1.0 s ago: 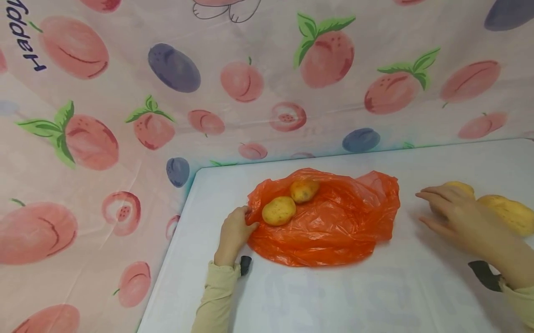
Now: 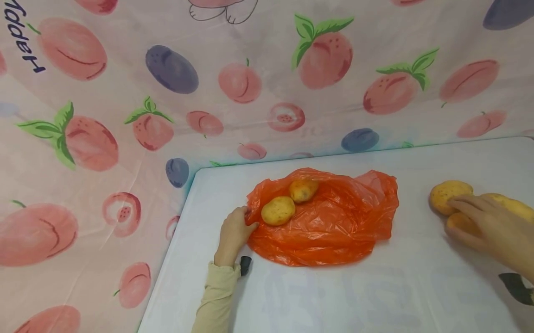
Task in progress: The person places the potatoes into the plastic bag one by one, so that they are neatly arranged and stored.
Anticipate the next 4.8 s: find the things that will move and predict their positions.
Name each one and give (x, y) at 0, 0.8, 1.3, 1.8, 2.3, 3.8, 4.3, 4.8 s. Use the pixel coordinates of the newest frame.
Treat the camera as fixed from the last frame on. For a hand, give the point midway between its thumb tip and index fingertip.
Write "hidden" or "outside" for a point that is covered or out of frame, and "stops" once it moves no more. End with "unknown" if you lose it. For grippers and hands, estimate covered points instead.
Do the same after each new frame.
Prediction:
oval yellow potato: (474, 230) (473, 230) (473, 230) (465, 223) (453, 215) (412, 194) (390, 191) (368, 192)
right hand: (448, 217) (452, 226) (453, 226) (446, 221) (437, 214) (398, 196) (378, 192) (356, 193)

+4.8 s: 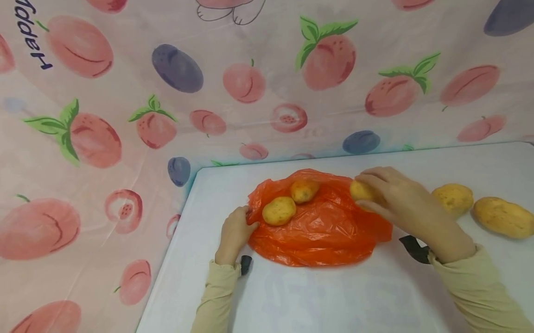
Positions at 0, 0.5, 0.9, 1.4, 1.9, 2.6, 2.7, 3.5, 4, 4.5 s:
oval yellow potato: (370, 192) (352, 195) (343, 197) (338, 198) (336, 199) (332, 200) stops
right hand: (358, 194) (339, 197) (331, 198) (327, 199) (324, 199) (321, 198) (320, 199) (330, 196) (350, 193) (368, 191)

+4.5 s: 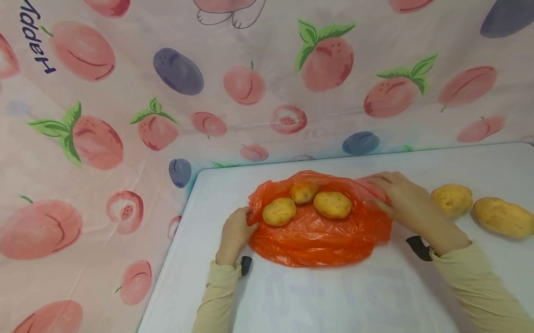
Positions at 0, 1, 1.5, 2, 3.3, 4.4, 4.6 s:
round yellow potato: (451, 202) (451, 202) (451, 202) (448, 200) (434, 185) (396, 181) (387, 184)
right hand: (367, 192) (410, 194) (423, 197) (431, 204) (418, 187) (382, 184) (373, 187)

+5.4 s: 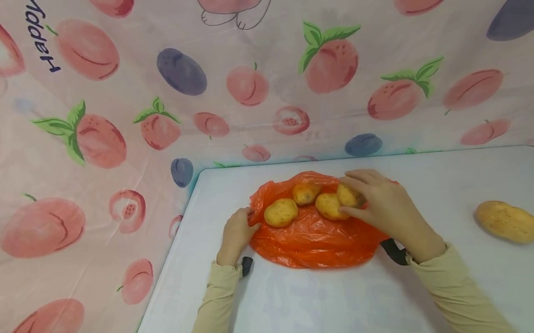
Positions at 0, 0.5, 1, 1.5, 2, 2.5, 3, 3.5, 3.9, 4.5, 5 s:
round yellow potato: (353, 195) (330, 203) (315, 208) (307, 214) (306, 217) (305, 221) (302, 230) (302, 233) stops
right hand: (340, 197) (320, 204) (304, 210) (297, 217) (296, 220) (294, 226) (292, 235) (290, 237) (288, 239) (291, 236) (300, 234)

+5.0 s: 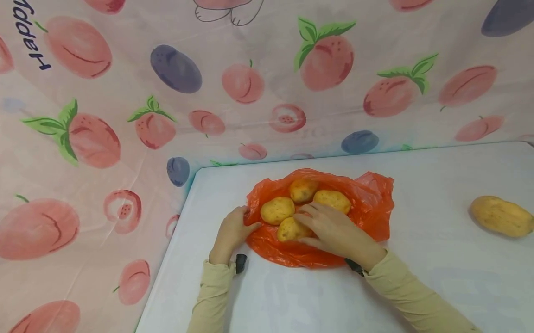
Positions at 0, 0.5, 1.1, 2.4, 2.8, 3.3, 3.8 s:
right hand: (297, 231) (311, 226) (335, 218) (385, 203) (398, 202) (417, 201) (437, 203)

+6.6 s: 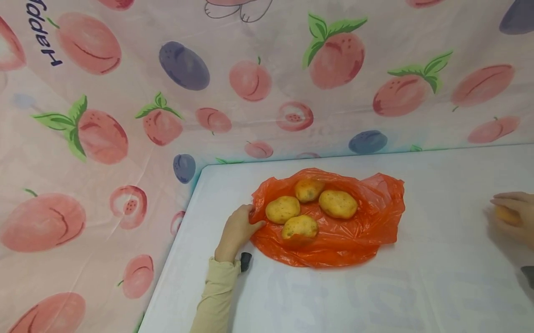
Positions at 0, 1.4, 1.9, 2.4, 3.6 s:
long yellow potato: (516, 219) (473, 201) (451, 197) (430, 196) (376, 201)
right hand: (496, 206) (452, 199) (421, 194) (409, 193) (354, 199)

